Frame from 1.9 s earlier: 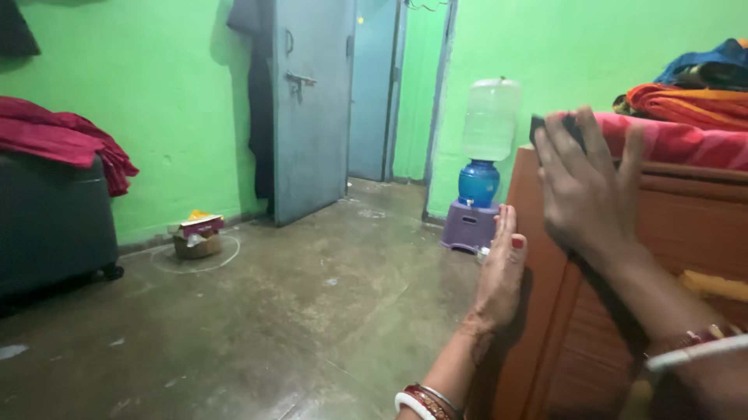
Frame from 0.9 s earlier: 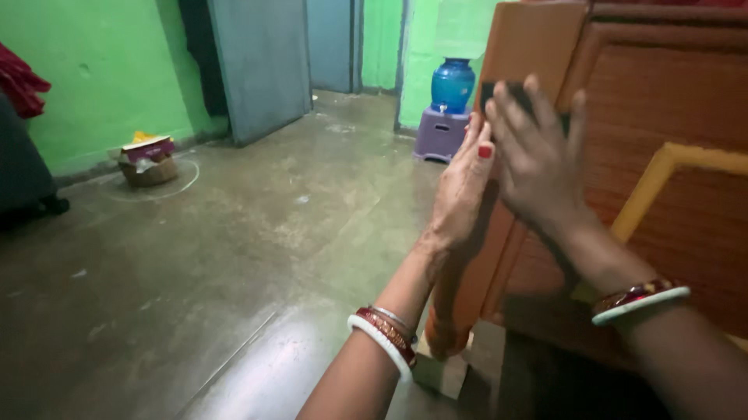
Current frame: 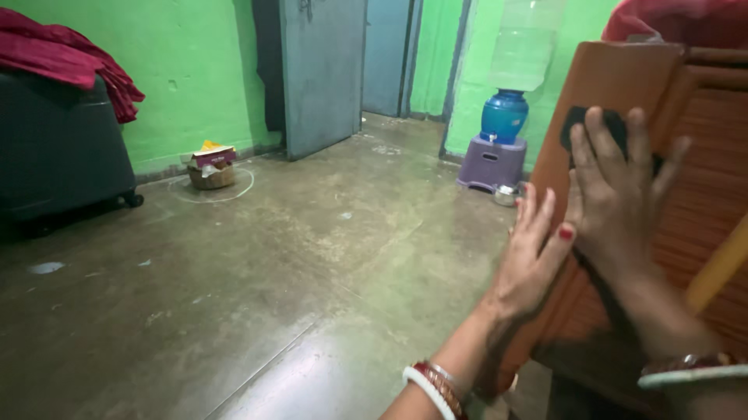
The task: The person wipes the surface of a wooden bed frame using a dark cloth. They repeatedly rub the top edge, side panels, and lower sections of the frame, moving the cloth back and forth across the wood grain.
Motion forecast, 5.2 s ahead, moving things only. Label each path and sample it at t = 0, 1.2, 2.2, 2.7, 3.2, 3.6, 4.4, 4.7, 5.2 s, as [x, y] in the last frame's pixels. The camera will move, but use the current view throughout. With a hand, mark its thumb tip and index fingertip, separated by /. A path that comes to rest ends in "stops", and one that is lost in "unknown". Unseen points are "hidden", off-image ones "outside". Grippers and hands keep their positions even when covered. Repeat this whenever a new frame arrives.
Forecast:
dark cloth: [605, 138] [593, 197] [636, 147] [654, 102] [624, 143] [589, 193] [594, 205] [583, 208] [529, 298]
left hand: [571, 232]/[547, 191] [647, 265]/[623, 186] [667, 191]/[649, 128] [677, 156]/[665, 88] [654, 188]/[623, 122] [618, 232]/[586, 174] [623, 246]/[587, 190] [617, 242]/[580, 190] [560, 332]/[524, 285]
right hand: [568, 177]/[575, 135] [645, 249]/[688, 199] [660, 352]/[704, 316] [695, 160]/outside [718, 162]/outside [695, 172]/[742, 124] [715, 186]/outside [713, 194]/[745, 146] [720, 196]/outside

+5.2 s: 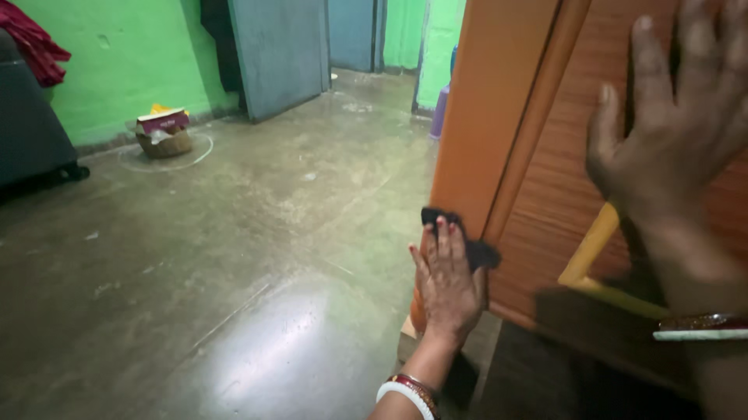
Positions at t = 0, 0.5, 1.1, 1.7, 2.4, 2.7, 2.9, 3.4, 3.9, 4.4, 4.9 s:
dark cloth: [458, 237] [503, 106] [498, 154] [521, 63] [510, 57] [504, 97] outside [496, 84] [463, 203] [517, 16] [515, 47]
left hand: [487, 267]/[452, 224] [537, 138]/[493, 84] [518, 177]/[516, 140] [563, 88]/[553, 23] [559, 81]/[549, 19] [544, 126]/[537, 68] [588, 23]/outside [548, 116]/[536, 52] [503, 228]/[486, 187] [575, 50]/outside [560, 98]/[561, 27]
right hand: [627, 121]/[654, 69] [630, 116]/[656, 56] [614, 104]/[647, 53] [622, 92]/[654, 39] [621, 105]/[647, 61] [613, 96]/[646, 45] [623, 93]/[652, 42] [619, 97]/[643, 54] [629, 114]/[651, 69] [631, 113]/[650, 62] [631, 110]/[649, 77]

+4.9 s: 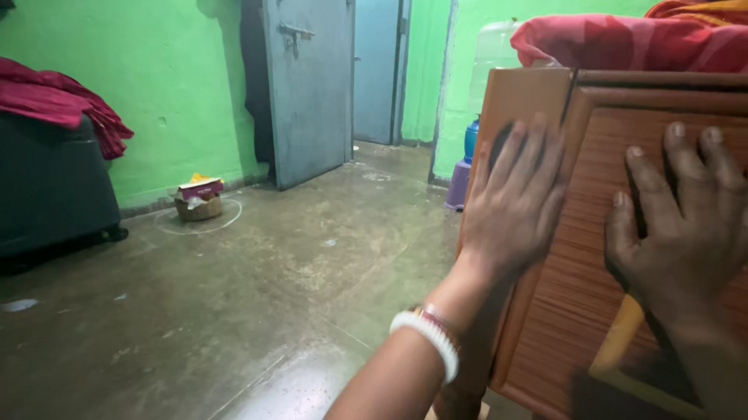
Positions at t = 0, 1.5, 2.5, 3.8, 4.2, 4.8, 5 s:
dark cloth: [514, 147] [545, 57] hidden [511, 142] [518, 216] [493, 226] [474, 323]
left hand: [559, 190]/[553, 133] [592, 116]/[585, 46] [572, 43]/[576, 1] [555, 202]/[554, 146] [560, 245]/[533, 188] [534, 250]/[507, 200] [507, 352]/[486, 303]

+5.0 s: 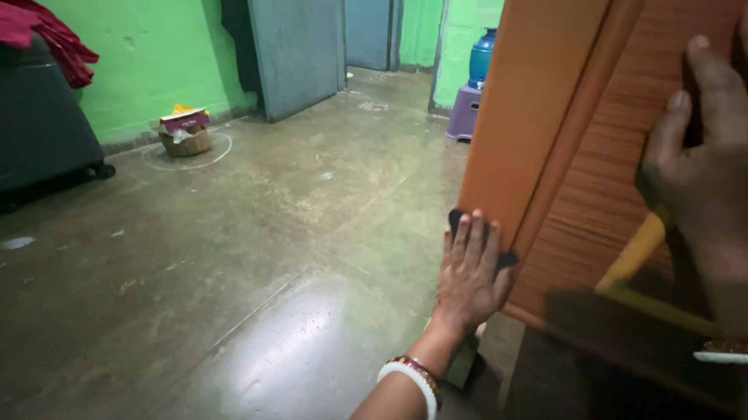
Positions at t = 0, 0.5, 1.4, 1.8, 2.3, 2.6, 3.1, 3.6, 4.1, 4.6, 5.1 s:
dark cloth: [479, 239] [523, 123] [504, 212] [544, 186] [555, 188] [524, 248] [560, 198] [506, 325] hidden hidden hidden
left hand: [511, 266]/[493, 219] [565, 160]/[545, 98] [495, 214]/[516, 183] [491, 251]/[467, 228] [475, 254]/[471, 230] [458, 259]/[463, 230] [419, 246]/[447, 240] [472, 259]/[465, 244] [499, 278]/[454, 243] [500, 279]/[458, 245] [485, 275]/[459, 243]
right hand: [682, 87]/[697, 37] [686, 96]/[690, 46] [509, 229]/[516, 193] [481, 219]/[499, 173] [514, 223]/[527, 182] [479, 264]/[489, 229] [505, 229]/[514, 187] [490, 326]/[513, 304] [510, 274]/[474, 252] [507, 288]/[493, 272] [515, 275]/[496, 260]

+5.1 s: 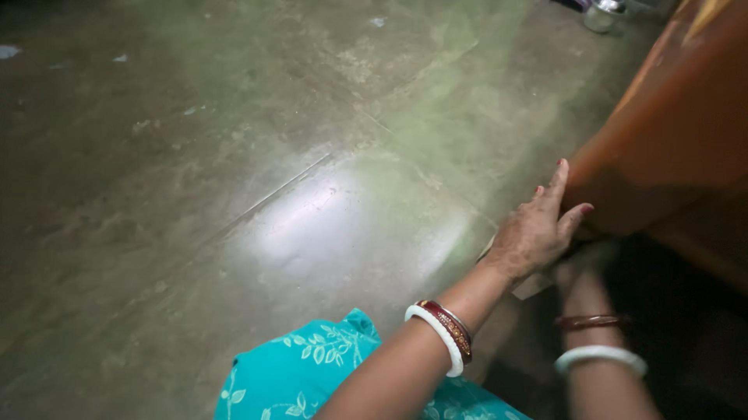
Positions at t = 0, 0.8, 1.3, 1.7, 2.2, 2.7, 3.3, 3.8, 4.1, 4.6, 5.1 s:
dark cloth: hidden hidden hidden hidden [582, 227] [541, 185] [562, 179] [550, 187] [543, 192] [539, 202] [545, 222]
left hand: [590, 207]/[559, 156] [595, 210]/[568, 156] [592, 217]/[567, 161] [602, 218]/[556, 162] [620, 232]/[566, 172] [540, 187]/[537, 159] [557, 157]/[560, 181] [547, 184]/[561, 184] [530, 183]/[544, 190] [534, 183]/[539, 197] [532, 208]/[534, 200]
right hand: [610, 209]/[585, 183] [597, 221]/[591, 198] [603, 216]/[583, 201] [610, 256]/[605, 246] [657, 270]/[599, 219] [605, 242]/[591, 222] [570, 229]/[561, 213] [558, 228]/[540, 211] [564, 232]/[552, 215] [583, 237]/[579, 222] [556, 231]/[535, 217]

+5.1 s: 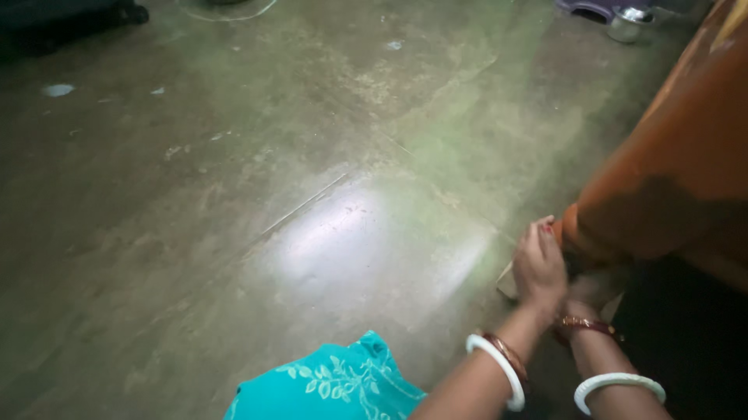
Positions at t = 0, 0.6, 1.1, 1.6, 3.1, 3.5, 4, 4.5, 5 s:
dark cloth: [561, 241] [571, 271] hidden hidden [609, 262] hidden hidden hidden hidden
left hand: [546, 227]/[548, 219] [550, 234]/[553, 218] [571, 239]/[547, 209] [542, 210]/[548, 207] [584, 219]/[582, 211] [535, 201]/[583, 196] [502, 206]/[542, 211] [491, 205]/[544, 215] [496, 207]/[553, 221]
right hand: [575, 251]/[552, 237] [573, 256]/[551, 236] [571, 248]/[546, 234] [577, 255]/[547, 242] [590, 254]/[599, 242] [579, 242]/[559, 206] [542, 232]/[550, 223] [529, 234]/[540, 218] [581, 288]/[553, 246]

